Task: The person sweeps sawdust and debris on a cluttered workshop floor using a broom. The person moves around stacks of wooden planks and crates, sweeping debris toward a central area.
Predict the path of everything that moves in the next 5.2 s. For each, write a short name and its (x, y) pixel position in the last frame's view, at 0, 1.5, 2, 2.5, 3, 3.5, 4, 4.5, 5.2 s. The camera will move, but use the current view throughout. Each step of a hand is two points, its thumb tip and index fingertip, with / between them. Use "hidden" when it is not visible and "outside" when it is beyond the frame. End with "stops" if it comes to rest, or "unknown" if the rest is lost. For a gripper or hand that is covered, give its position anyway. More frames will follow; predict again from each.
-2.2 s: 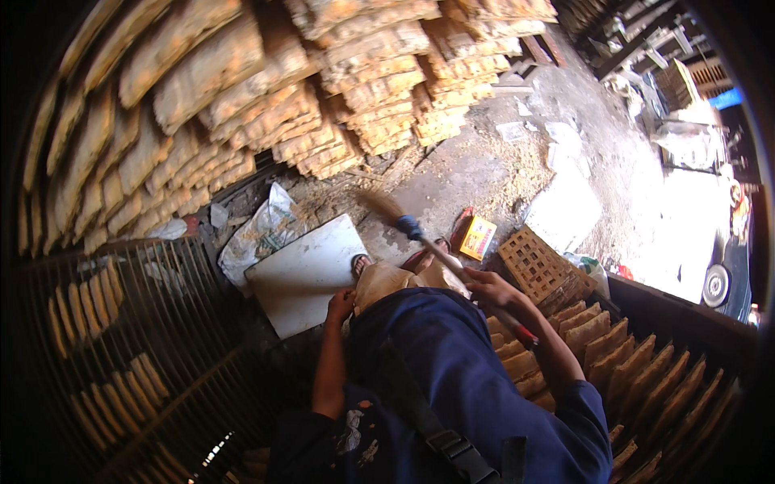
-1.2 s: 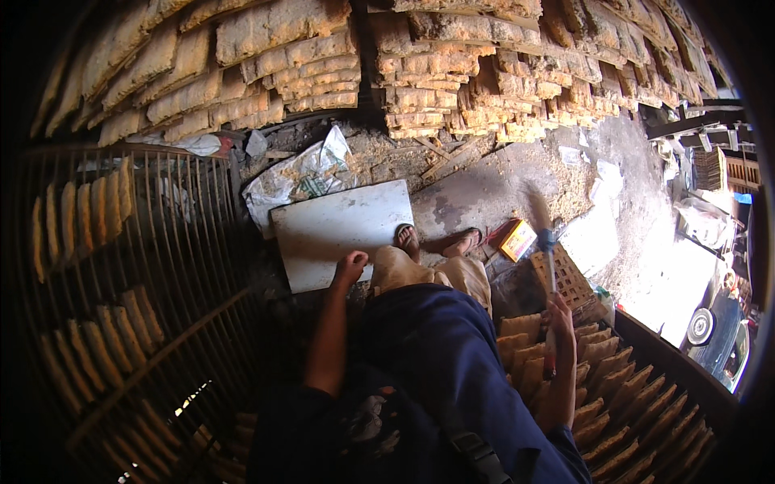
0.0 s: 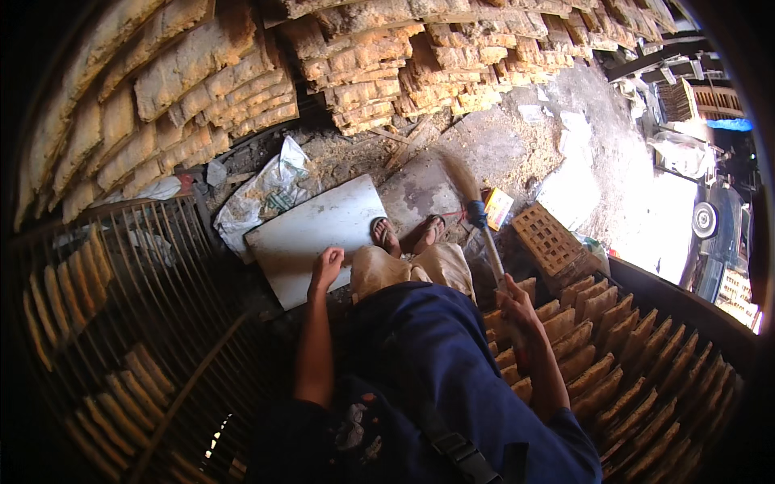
straw broom with blue binding: (484, 232) (545, 231) (613, 208) (532, 221) (604, 205) (489, 217) (341, 211) (475, 219) (328, 242)
left hand: (344, 252)/(344, 253) (419, 280)/(415, 281) (426, 274)/(422, 275) (432, 269)/(426, 269) (428, 264)/(420, 264) (385, 259)/(379, 257) (338, 304)/(336, 304) (370, 273)/(364, 261) (360, 246)/(355, 248)
right hand: (501, 295)/(506, 275) (572, 260)/(565, 249) (619, 242)/(618, 229) (556, 253)/(548, 238) (603, 240)/(603, 230) (530, 266)/(523, 242) (373, 242)/(369, 239) (491, 269)/(491, 247) (431, 332)/(403, 296)

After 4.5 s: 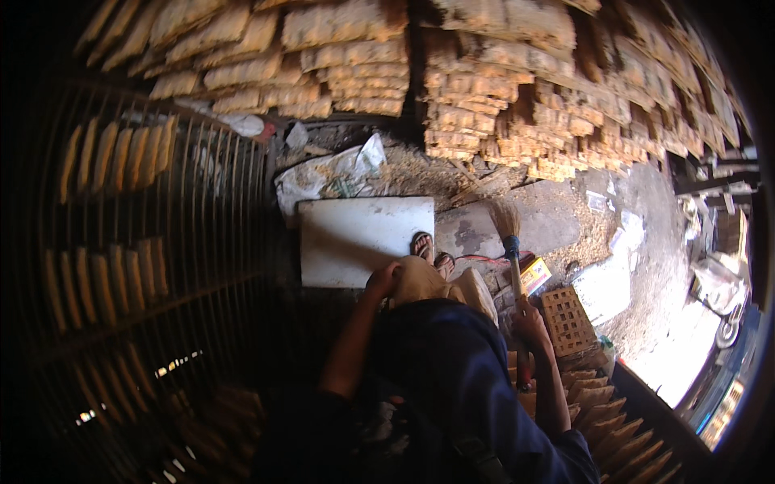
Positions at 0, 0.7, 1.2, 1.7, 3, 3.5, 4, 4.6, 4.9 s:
straw broom with blue binding: (515, 264) (388, 221) (362, 191) (437, 195) (386, 184) (485, 211) (501, 216) (583, 258) (578, 253)
left hand: (402, 276)/(401, 264) (409, 243)/(404, 242) (372, 209)/(373, 206) (446, 236)/(448, 231) (388, 209)/(386, 208) (480, 240)/(482, 237) (483, 237)/(482, 235) (560, 281)/(563, 279) (550, 276)/(551, 274)
right hand: (513, 313)/(520, 295) (451, 326)/(440, 283) (370, 229)/(373, 241) (413, 259)/(422, 279) (384, 225)/(395, 246) (458, 258)/(463, 273) (535, 291)/(531, 303) (597, 334)/(591, 343) (603, 359)/(596, 363)

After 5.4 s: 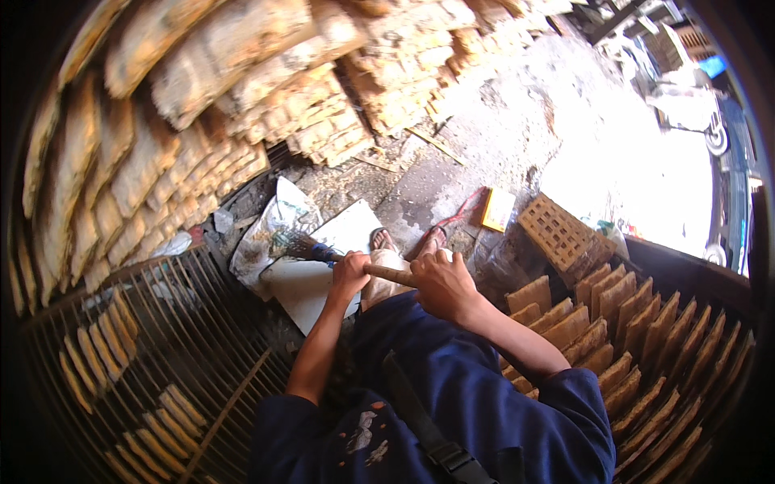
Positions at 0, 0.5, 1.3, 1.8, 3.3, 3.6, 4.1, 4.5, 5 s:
straw broom with blue binding: (345, 261) (358, 229) (474, 243) (418, 242) (566, 219) (600, 208) (536, 227) (522, 223) (592, 208)
left hand: (364, 269)/(364, 267) (367, 250)/(368, 235) outside (414, 416)/(408, 393) (419, 307)/(416, 307) (419, 298)/(415, 298) (420, 297)/(415, 298) (417, 302)/(411, 302) (423, 294)/(418, 294)
right hand: (422, 288)/(412, 266) (397, 259)/(388, 242) (495, 317)/(499, 291) (472, 280)/(463, 261) (604, 256)/(600, 239) (620, 252)/(620, 236) (580, 272)/(574, 253) (559, 255)/(554, 241) (603, 250)/(605, 237)

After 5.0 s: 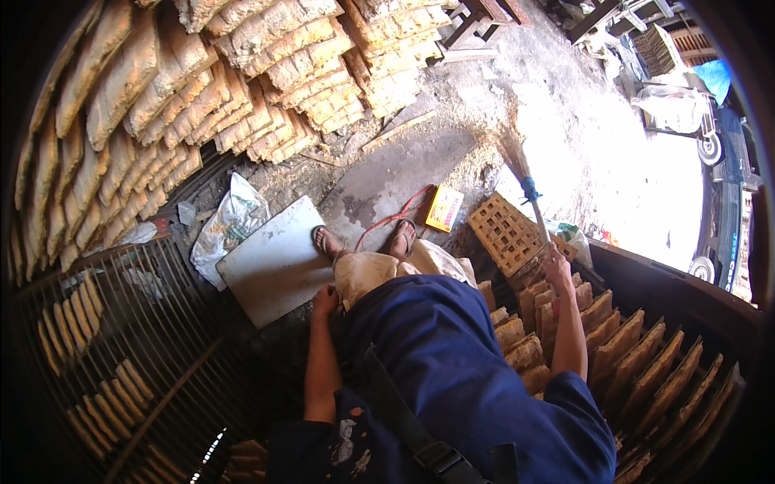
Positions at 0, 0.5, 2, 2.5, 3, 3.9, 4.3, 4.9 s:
straw broom with blue binding: (535, 207) (433, 224) (405, 216) (523, 199) (452, 218) (543, 205) (444, 222) (465, 202)
right hand: (547, 256)/(551, 241) (474, 276)/(472, 257) (449, 255)/(445, 239) (533, 252)/(540, 236) (492, 280)/(490, 257) (560, 261)/(564, 241) (501, 268)/(494, 246) (501, 251)/(501, 232)

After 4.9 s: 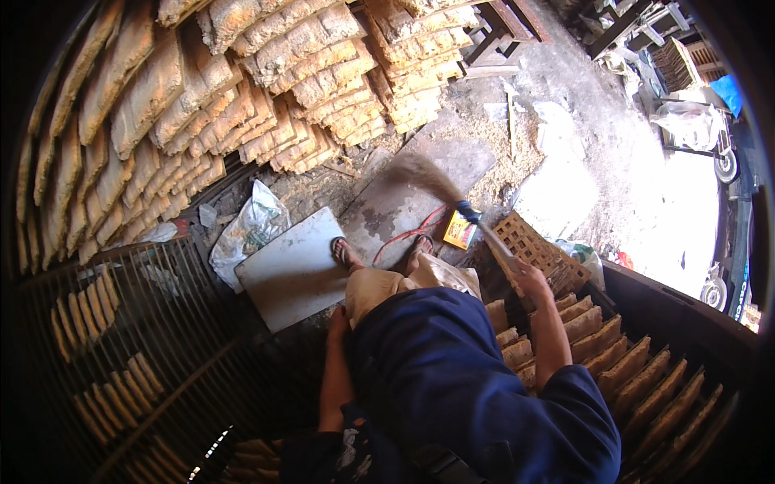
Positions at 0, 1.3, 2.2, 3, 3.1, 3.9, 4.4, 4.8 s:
straw broom with blue binding: (482, 225) (353, 225) (347, 251) (449, 239) (416, 245) (462, 239) (419, 258) (428, 269)
left hand: (348, 313)/(346, 308) (304, 309)/(305, 307) (281, 282)/(284, 282) (277, 292)/(279, 295) (277, 289)/(279, 291) (280, 287)/(282, 288) (285, 267)/(286, 269) (272, 267)/(274, 268)
right hand: (515, 275)/(515, 256) (382, 256)/(381, 252) (378, 318)/(390, 297) (446, 307)/(463, 288) (431, 320)/(446, 298) (479, 301)/(490, 279) (446, 337)/(454, 312) (459, 326)/(465, 303)

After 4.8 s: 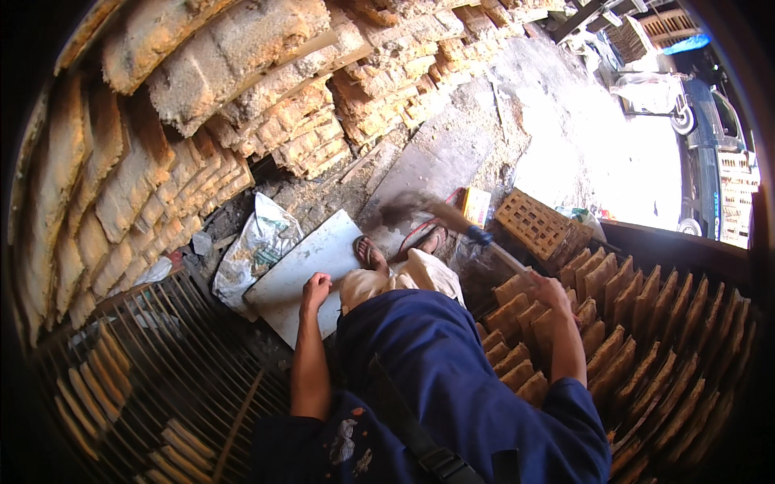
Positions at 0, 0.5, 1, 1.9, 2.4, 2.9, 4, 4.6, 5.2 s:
straw broom with blue binding: (494, 247) (533, 206) (535, 186) (539, 199) (576, 177) (531, 203) (575, 173) (570, 164) (539, 147)
left hand: (327, 277)/(327, 279) (341, 306)/(341, 309) (394, 244)/(393, 244) (422, 222)/(415, 220) (424, 235)/(415, 236) (428, 227)/(425, 229) (427, 207)/(424, 206) (440, 144)/(438, 147) (446, 145)/(441, 148)
right hand: (533, 289)/(532, 269) (552, 266)/(556, 247) (567, 227)/(563, 212) (580, 240)/(574, 224) (598, 225)/(596, 210) (580, 234)/(572, 218) (593, 225)/(593, 212) (583, 211)/(583, 199) (564, 193)/(563, 181)

